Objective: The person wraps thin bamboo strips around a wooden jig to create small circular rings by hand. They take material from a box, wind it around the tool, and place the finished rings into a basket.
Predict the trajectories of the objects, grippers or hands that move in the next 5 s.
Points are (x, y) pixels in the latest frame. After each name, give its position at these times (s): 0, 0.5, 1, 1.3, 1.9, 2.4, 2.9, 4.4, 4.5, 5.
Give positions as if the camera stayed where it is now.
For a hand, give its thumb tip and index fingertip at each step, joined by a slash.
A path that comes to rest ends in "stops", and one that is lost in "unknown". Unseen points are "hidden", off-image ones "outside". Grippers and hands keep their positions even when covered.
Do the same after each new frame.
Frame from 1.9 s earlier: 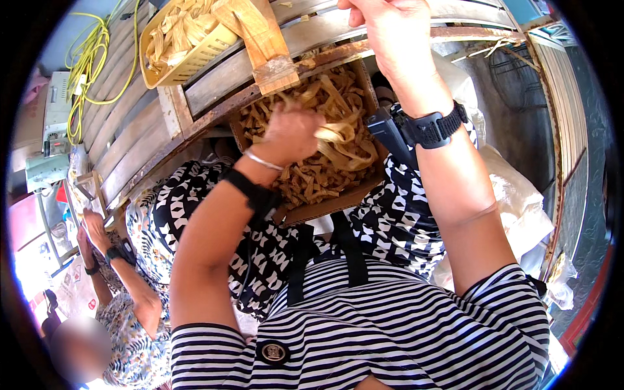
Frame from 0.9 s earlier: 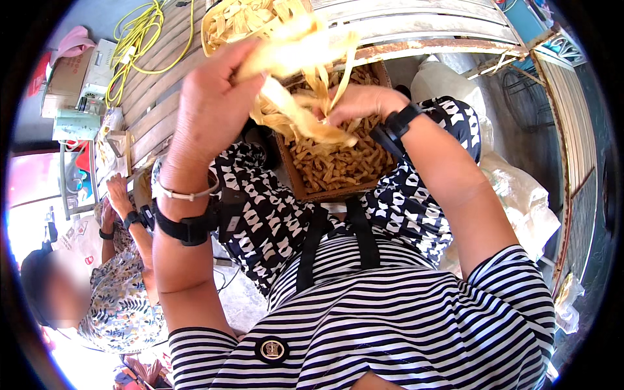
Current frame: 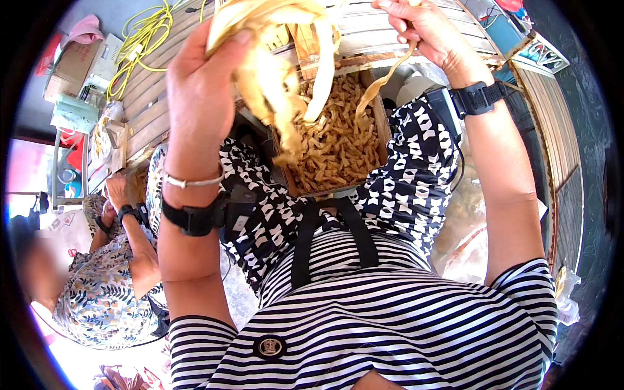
tangled bunch of pale yellow strips: (273, 54) (326, 140) (326, 140) (326, 140) (326, 140) (326, 140) (326, 140) (326, 140) (326, 140) hidden
long pale yellow strip: (390, 70) (382, 66) (404, 14) (321, 78) (317, 35) (341, 75) (327, 72) (311, 57) (312, 51) (307, 70)
left hand: (243, 37)/(244, 15) (331, 106)/(336, 85) (276, 74)/(281, 74) (244, 71)/(252, 59) (303, 49)/(308, 39) (351, 74)/(356, 88) (313, 76)/(306, 72) (297, 56)/(297, 54) (300, 50)/(300, 54) (315, 66)/(326, 76)
right hand: (385, 5)/(383, 13) (381, 28)/(373, 44) unknown

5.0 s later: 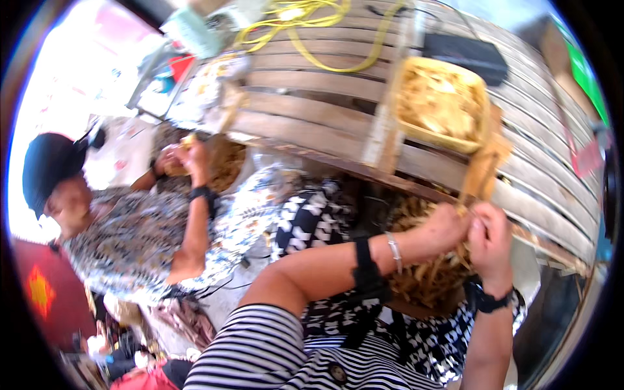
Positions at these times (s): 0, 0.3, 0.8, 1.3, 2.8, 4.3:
long pale yellow strip: (465, 214) (461, 220) (476, 239) (461, 234) (452, 223) (466, 214)
left hand: (473, 214)/(472, 228) (472, 240)/(468, 255) (469, 249)/(464, 240) (457, 228)/(463, 227) (457, 217)/(461, 220) (469, 212)/(468, 202)
right hand: (480, 217)/(482, 206) (480, 226)/(477, 218) (476, 227)/(463, 226) (469, 227)/(469, 225) (467, 224)/(466, 215) (484, 215)/(465, 229)

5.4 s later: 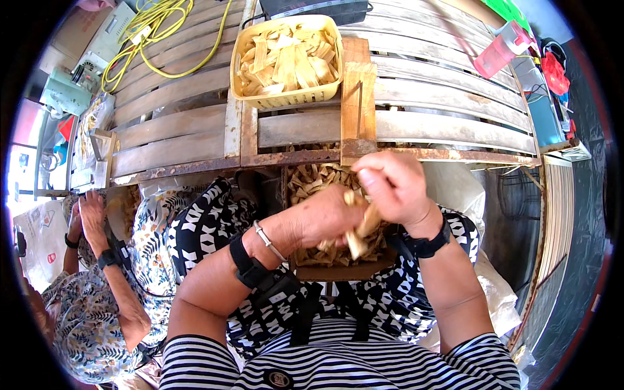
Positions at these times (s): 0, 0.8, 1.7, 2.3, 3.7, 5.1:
long pale yellow strip: (369, 216) (340, 166) (345, 165) (368, 137) (340, 183) (372, 125)
left hand: (370, 210)/(370, 221) (333, 174)/(341, 158) (334, 154)/(332, 149) (327, 131)/(332, 123) (337, 192)/(342, 183) (321, 123)/(318, 127)
right hand: (367, 166)/(360, 165) (351, 169)/(347, 170) (359, 162)/(359, 169) (359, 138)/(373, 137) (344, 184)/(348, 186) (364, 126)/(377, 127)

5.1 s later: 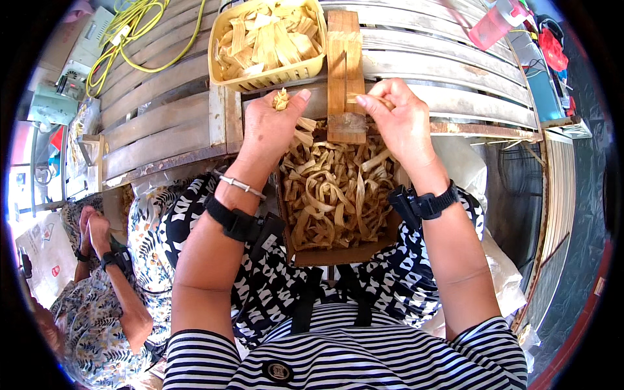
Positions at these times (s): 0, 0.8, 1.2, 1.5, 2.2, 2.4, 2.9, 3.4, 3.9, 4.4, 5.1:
long pale yellow strip: (363, 99) (341, 161) (331, 156) (328, 148) (344, 102) (376, 96) (374, 207) (355, 168) (335, 154) (344, 135) (335, 143)
left hand: (308, 100)/(306, 105) (333, 163)/(347, 147) (328, 163)/(332, 153) (300, 126)/(306, 121) (327, 102)/(322, 99) (319, 103)/(313, 108) (367, 212)/(367, 224) (343, 170)/(357, 155) (331, 165)/(335, 157) (330, 147)/(330, 133) (326, 143)/(323, 136)
right hand: (354, 101)/(369, 101) (342, 151)/(339, 156) (332, 158)/(337, 157) (356, 139)/(352, 175) (369, 97)/(375, 100) (370, 95)/(378, 98) (350, 151)/(356, 154) (348, 148)/(344, 154) (339, 159)/(342, 159) (353, 127)/(347, 140) (343, 137)/(337, 147)

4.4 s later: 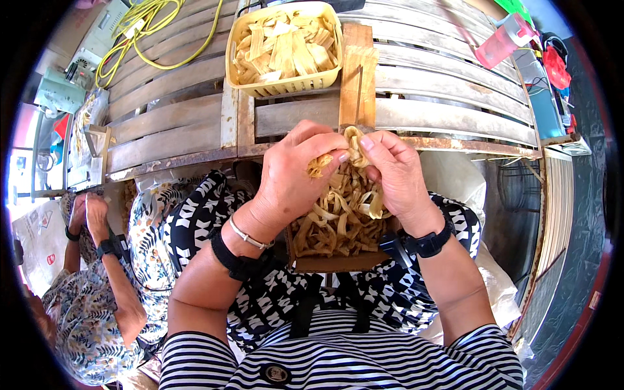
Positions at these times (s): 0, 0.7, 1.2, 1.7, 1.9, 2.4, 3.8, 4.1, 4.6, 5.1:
long pale yellow strip: (355, 146) (347, 153) (345, 145) (361, 134) (352, 113) (360, 145) (344, 163) (343, 145) (358, 118) (340, 145)
left hand: (342, 156)/(343, 143) (338, 152)/(335, 146) (344, 163)/(346, 133) (342, 129)/(337, 125) (336, 112)/(329, 108) (354, 146)/(342, 137) (329, 152)/(330, 155) (331, 150)/(331, 137) (341, 115)/(340, 112) (343, 147)/(350, 149)
right hand: (364, 139)/(357, 151) (354, 148)/(348, 157) (366, 145)/(359, 161) (375, 133)/(381, 135) (369, 108)/(384, 112) (350, 151)/(366, 146) (347, 153)/(347, 172) (362, 142)/(357, 180) (373, 118)/(378, 121) (354, 150)/(351, 142)

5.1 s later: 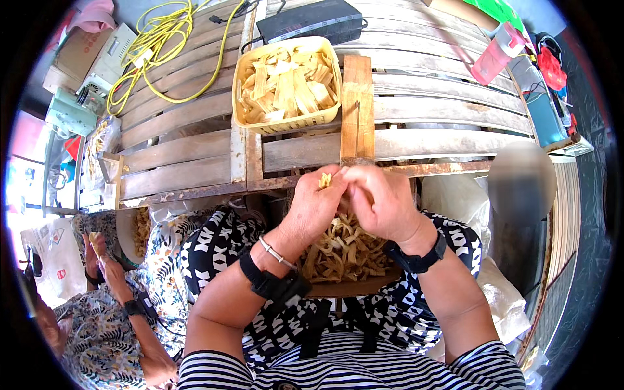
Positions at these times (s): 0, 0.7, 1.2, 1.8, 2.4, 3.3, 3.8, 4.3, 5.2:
long pale yellow strip: (341, 180) (352, 202) (341, 197) (354, 171) (350, 184) (346, 185) (337, 193) (348, 184) (363, 221)
left hand: (345, 181)/(352, 182) (351, 202)/(353, 190) (331, 183)/(332, 185) (339, 163)/(339, 161) (343, 166)/(350, 165) (346, 191)/(352, 187) (312, 162)/(318, 163) (335, 174)/(329, 175) (364, 206)/(367, 215)
right hand: (354, 185)/(351, 178) (351, 192)/(345, 192) (353, 189)/(349, 212) (370, 167)/(374, 177) (352, 172)/(355, 171) (362, 179)/(353, 181) (363, 189)/(358, 221) (362, 180)/(364, 189) (361, 195)/(369, 195)

